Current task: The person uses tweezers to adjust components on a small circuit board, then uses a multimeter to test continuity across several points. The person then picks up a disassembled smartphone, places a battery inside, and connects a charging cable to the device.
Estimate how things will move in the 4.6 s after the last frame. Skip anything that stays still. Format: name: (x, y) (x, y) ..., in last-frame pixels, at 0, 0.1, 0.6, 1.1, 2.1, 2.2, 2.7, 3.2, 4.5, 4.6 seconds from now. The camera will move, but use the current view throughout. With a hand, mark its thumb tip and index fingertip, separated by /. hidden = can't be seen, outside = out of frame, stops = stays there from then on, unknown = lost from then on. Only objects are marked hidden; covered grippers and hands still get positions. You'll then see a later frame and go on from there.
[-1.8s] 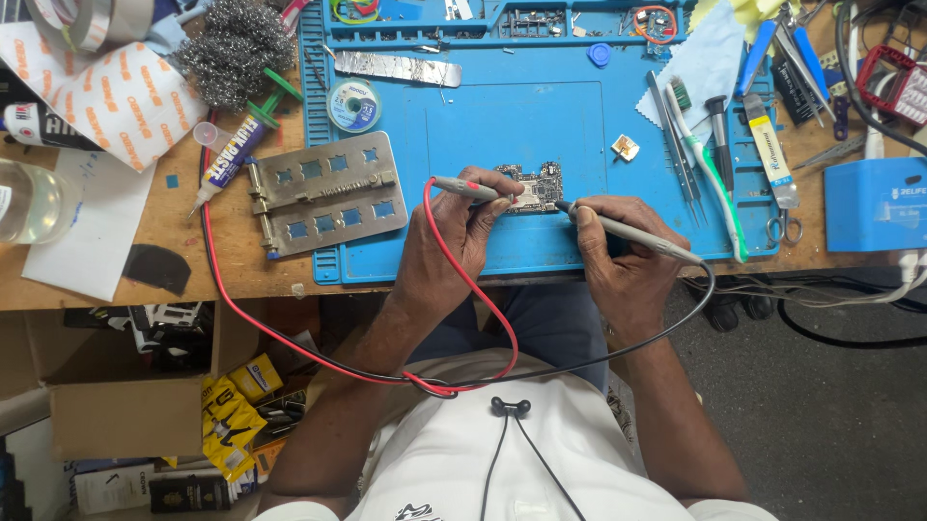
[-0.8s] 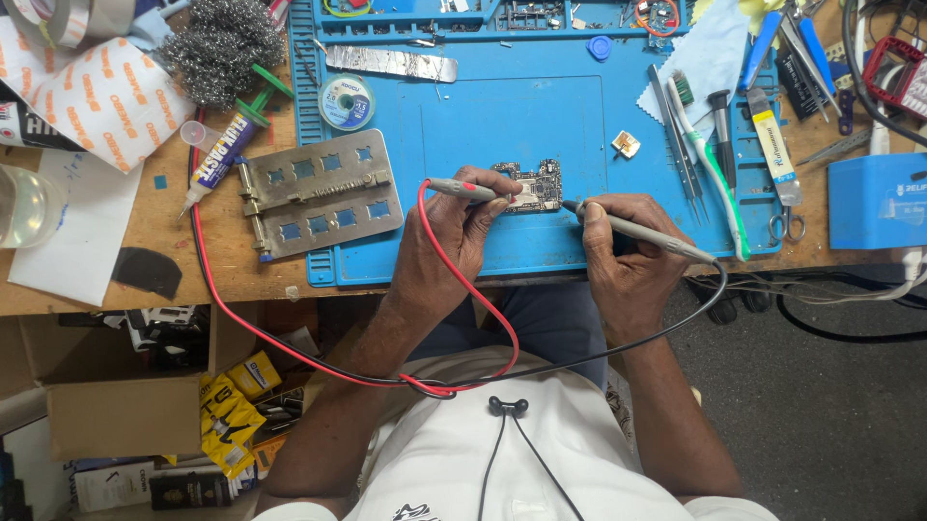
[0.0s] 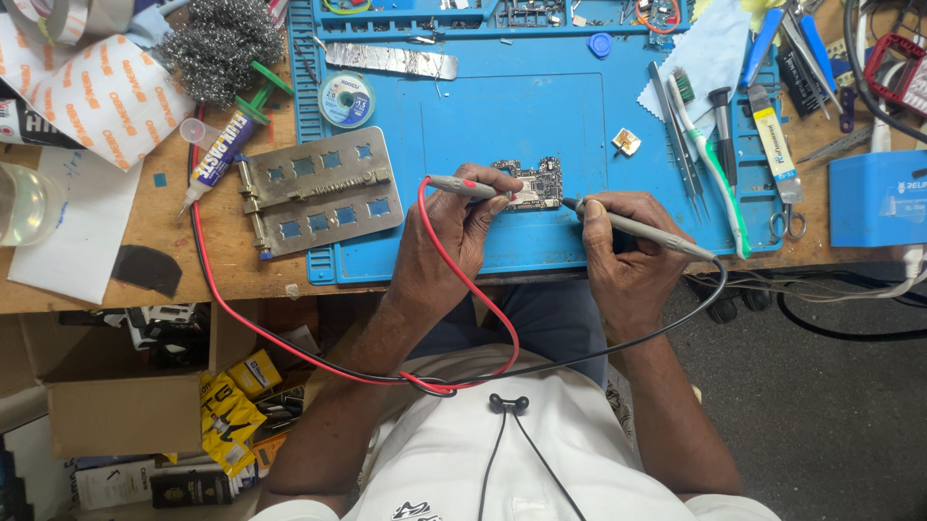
grey multimeter probe with black lead: (643, 230) (642, 231) (643, 231) (641, 230) (641, 230) (640, 230) (644, 233) (628, 239) stops
right hand: (592, 207)/(590, 206) (592, 207)/(589, 206) (591, 205)/(588, 205) (590, 204)/(589, 204) (588, 205)/(588, 205) (588, 204)/(587, 205) (587, 206)/(587, 204) (570, 212)/(569, 205) stops

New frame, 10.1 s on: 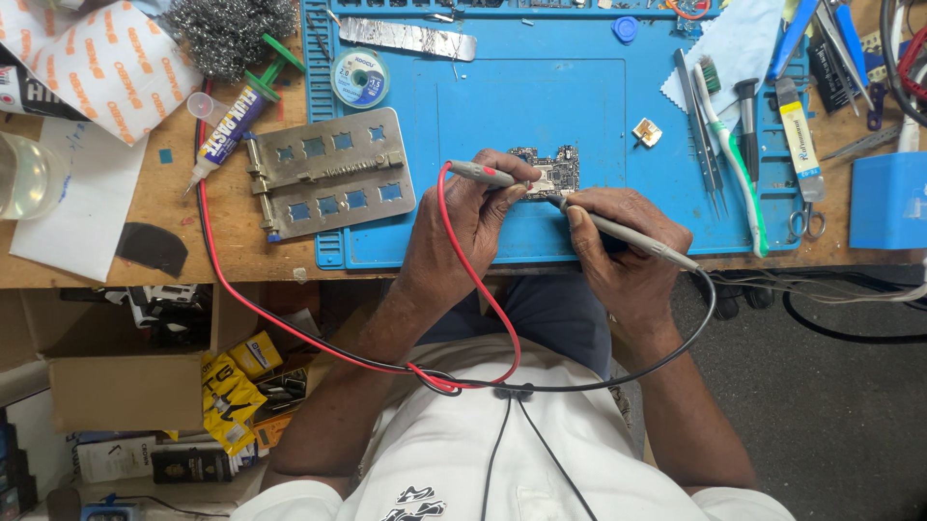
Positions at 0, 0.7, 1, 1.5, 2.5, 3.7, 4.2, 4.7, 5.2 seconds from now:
grey multimeter probe with black lead: (634, 237) (653, 237) (652, 237) (650, 241) (649, 240) (647, 243) (650, 242) (650, 241) (663, 235)
right hand: (572, 209)/(574, 198) (596, 207)/(594, 203) (594, 208)/(593, 203) (591, 208)/(591, 203) (591, 209)/(590, 202) (590, 208)/(589, 202) (592, 212)/(590, 205) (592, 210)/(590, 203) (609, 204)/(605, 202)

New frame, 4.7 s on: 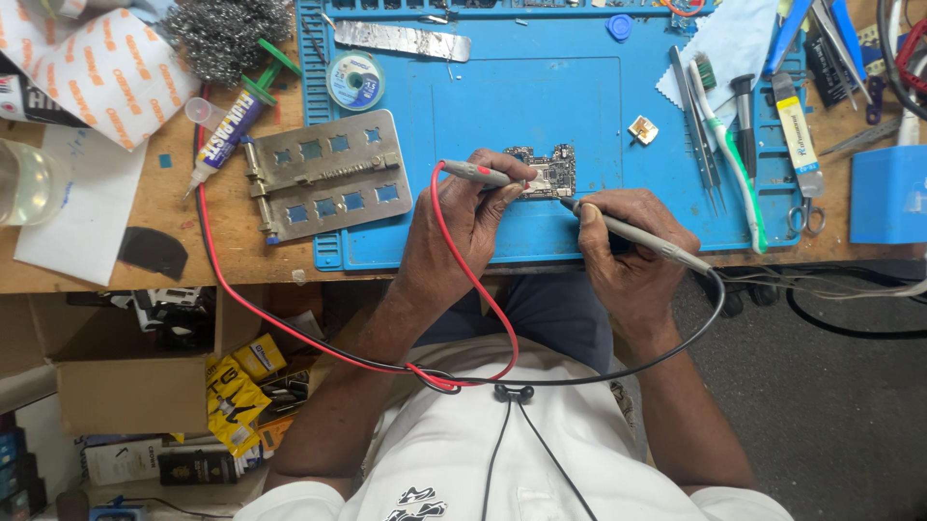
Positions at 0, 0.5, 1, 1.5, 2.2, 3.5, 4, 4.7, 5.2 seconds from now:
grey multimeter probe with red lead: (478, 174) (476, 173) (473, 172) (471, 174) (436, 197) hidden hidden hidden hidden
grey multimeter probe with black lead: (646, 239) (660, 233) (649, 232) (653, 232) (678, 258) hidden hidden hidden hidden
left hand: (519, 187)/(517, 173) (518, 186)/(520, 174) (517, 187)/(519, 175) (515, 188)/(518, 174) (493, 193)/(492, 182) (325, 288)/(301, 261) (332, 244)/(307, 212) outside outside
right hand: (588, 208)/(586, 202) (605, 202)/(601, 200) (596, 204)/(595, 201) (602, 203)/(599, 201) (637, 216)/(638, 202) (550, 296)/(546, 262) (690, 66)/(707, 18) (633, 191)/(652, 161) (620, 193)/(633, 167)

